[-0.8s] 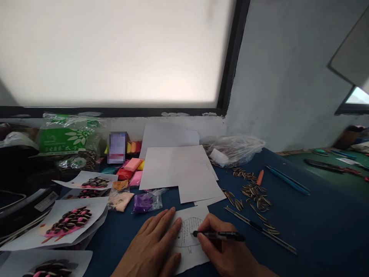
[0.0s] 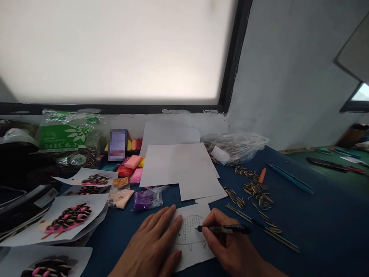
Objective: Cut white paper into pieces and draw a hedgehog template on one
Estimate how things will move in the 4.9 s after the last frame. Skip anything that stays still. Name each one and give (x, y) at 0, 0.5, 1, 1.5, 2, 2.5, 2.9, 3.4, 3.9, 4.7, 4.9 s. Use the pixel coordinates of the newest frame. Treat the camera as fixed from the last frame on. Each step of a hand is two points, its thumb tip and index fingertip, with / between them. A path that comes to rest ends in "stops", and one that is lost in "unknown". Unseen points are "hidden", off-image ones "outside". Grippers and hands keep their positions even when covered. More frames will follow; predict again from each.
black pen: (224, 229) (221, 231) (221, 231) (228, 227) (224, 227) (224, 228) (224, 229) (219, 241) (216, 239) (217, 240) (217, 242)
right hand: (201, 227)/(206, 234) (201, 229)/(205, 236) (201, 229)/(205, 235) (204, 223)/(208, 230) (203, 225)/(207, 231) (204, 226)/(207, 232) (204, 229)/(209, 234) (197, 241)/(200, 244) (197, 238)/(199, 242) (196, 241)/(199, 243) (196, 242)/(199, 244)

